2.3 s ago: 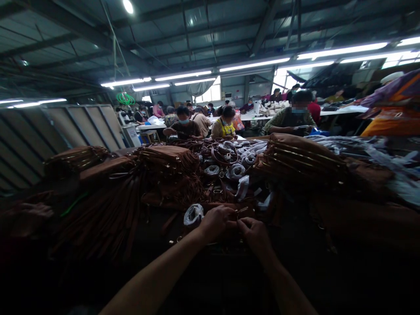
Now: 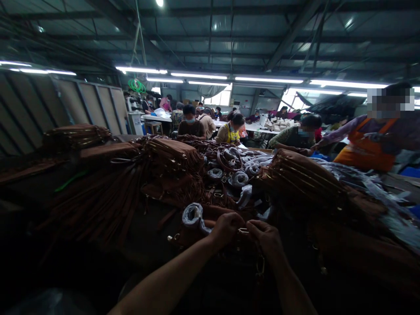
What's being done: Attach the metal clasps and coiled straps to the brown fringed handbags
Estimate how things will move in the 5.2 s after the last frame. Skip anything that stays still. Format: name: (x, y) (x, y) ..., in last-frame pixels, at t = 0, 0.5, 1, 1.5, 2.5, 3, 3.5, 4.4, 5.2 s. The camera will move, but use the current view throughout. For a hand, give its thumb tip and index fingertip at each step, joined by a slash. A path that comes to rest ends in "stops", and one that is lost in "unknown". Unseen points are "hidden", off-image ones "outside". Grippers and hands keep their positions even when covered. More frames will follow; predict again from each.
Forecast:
white-wrapped coiled strap: (192, 215) (193, 216) (193, 215) (203, 223) (231, 238) (220, 255) (216, 252) hidden hidden
left hand: (241, 225)/(245, 226) (241, 229)/(244, 225) (240, 231)/(241, 226) (208, 213)/(205, 212) (211, 245)/(213, 234) (213, 222)/(214, 217) (199, 242)/(206, 226) (186, 239)/(181, 233) (171, 245)/(175, 238)
right hand: (247, 223)/(247, 223) (244, 228)/(243, 227) (243, 229)/(240, 231) (242, 230)/(240, 228) (235, 246)/(231, 235) (231, 252)/(226, 247) (230, 249)/(219, 242) (223, 238)/(214, 228) (212, 254)/(214, 262)

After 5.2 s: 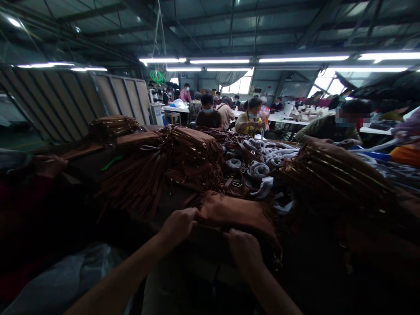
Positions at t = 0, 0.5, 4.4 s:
brown fringed handbag: (236, 216) (242, 218) (239, 126)
left hand: (194, 223)/(198, 218) (198, 219)/(203, 212) (214, 152)/(221, 141)

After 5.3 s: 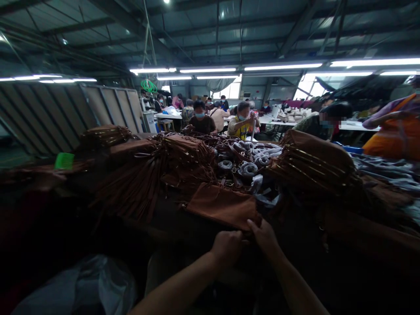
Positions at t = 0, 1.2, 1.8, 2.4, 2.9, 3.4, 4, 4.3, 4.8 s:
brown fringed handbag: (222, 207) (230, 207) (231, 208) (225, 205) (226, 206) (228, 210) stops
left hand: (245, 239)/(239, 239) (247, 231)/(247, 231) (239, 214)/(245, 206) (243, 217)/(251, 216) (245, 227)/(249, 229) (245, 220)/(245, 221) stops
right hand: (249, 220)/(249, 218) (258, 220)/(258, 214) (251, 222)/(250, 217) (249, 216)/(255, 206) (249, 211)/(245, 208) (288, 210)/(286, 212) (298, 218)/(309, 225) (304, 227)/(308, 233) (295, 221)/(292, 220)

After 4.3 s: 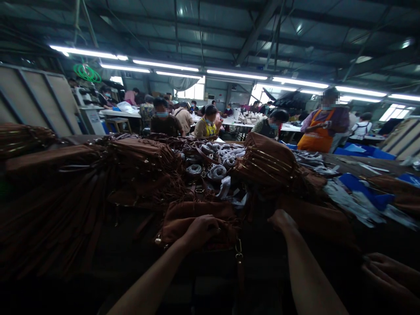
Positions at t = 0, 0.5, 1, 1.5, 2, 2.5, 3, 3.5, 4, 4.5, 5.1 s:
white-wrapped coiled strap: (194, 170) (194, 170) (194, 170) (194, 170) (194, 170) (194, 170) (194, 170) (197, 169) (183, 213) (176, 214) (176, 214)
left hand: (219, 231)/(218, 232) (219, 231)/(219, 231) (219, 231)/(222, 231) (219, 228)/(219, 228) (221, 227)/(217, 223) (221, 223)/(215, 220) (211, 203)/(208, 201) (198, 172)/(200, 170) (172, 218)/(184, 217) (210, 219)/(214, 218) (212, 216)/(213, 214)
right hand: (269, 220)/(272, 226) (262, 218)/(260, 217) (225, 243)/(224, 252) (224, 237)/(224, 244) (225, 235)/(222, 238) (222, 231)/(219, 232) (215, 216)/(213, 218) (215, 218)/(212, 221) (215, 217)/(212, 219) (215, 221)/(211, 222) (213, 221)/(211, 226)

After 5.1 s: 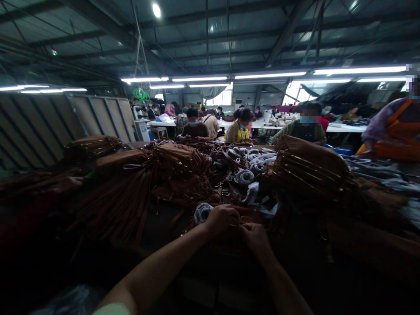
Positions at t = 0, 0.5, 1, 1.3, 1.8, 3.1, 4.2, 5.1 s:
brown fringed handbag: (226, 227) (226, 227) (226, 227) (226, 227) (226, 227) (226, 227) (220, 234) (232, 232)
white-wrapped coiled strap: (203, 213) (204, 214) (205, 215) (205, 216) (205, 216) (204, 216) (214, 216) (222, 265)
left hand: (238, 220)/(239, 218) (237, 217)/(237, 219) (241, 218)/(243, 219) (242, 223)/(246, 224) (241, 223)/(246, 224) (240, 225)/(240, 221) (213, 211)/(208, 203) (217, 218)/(222, 214)
right hand: (239, 225)/(237, 231) (237, 223)/(236, 228) (254, 221)/(248, 223) (257, 213)/(258, 211) (260, 209)/(260, 210) (243, 221)/(241, 226) (230, 223)/(233, 208) (237, 271)/(226, 241)

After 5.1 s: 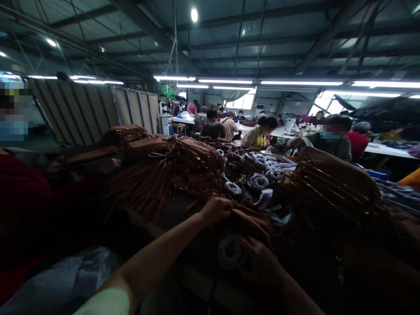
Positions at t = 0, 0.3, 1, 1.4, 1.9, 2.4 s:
brown fringed handbag: (243, 227) (242, 221) (236, 223) (236, 223) (234, 221) (240, 226)
left hand: (230, 213)/(235, 210) (230, 219)/(234, 219) (206, 224)/(199, 223) (206, 222)/(200, 227) (202, 215)/(195, 217) (207, 218)/(200, 221)
right hand: (243, 264)/(235, 234) (245, 237)/(243, 230) (203, 235)/(204, 236) (202, 236)/(207, 238) (232, 240)/(235, 249) (279, 267)/(285, 279)

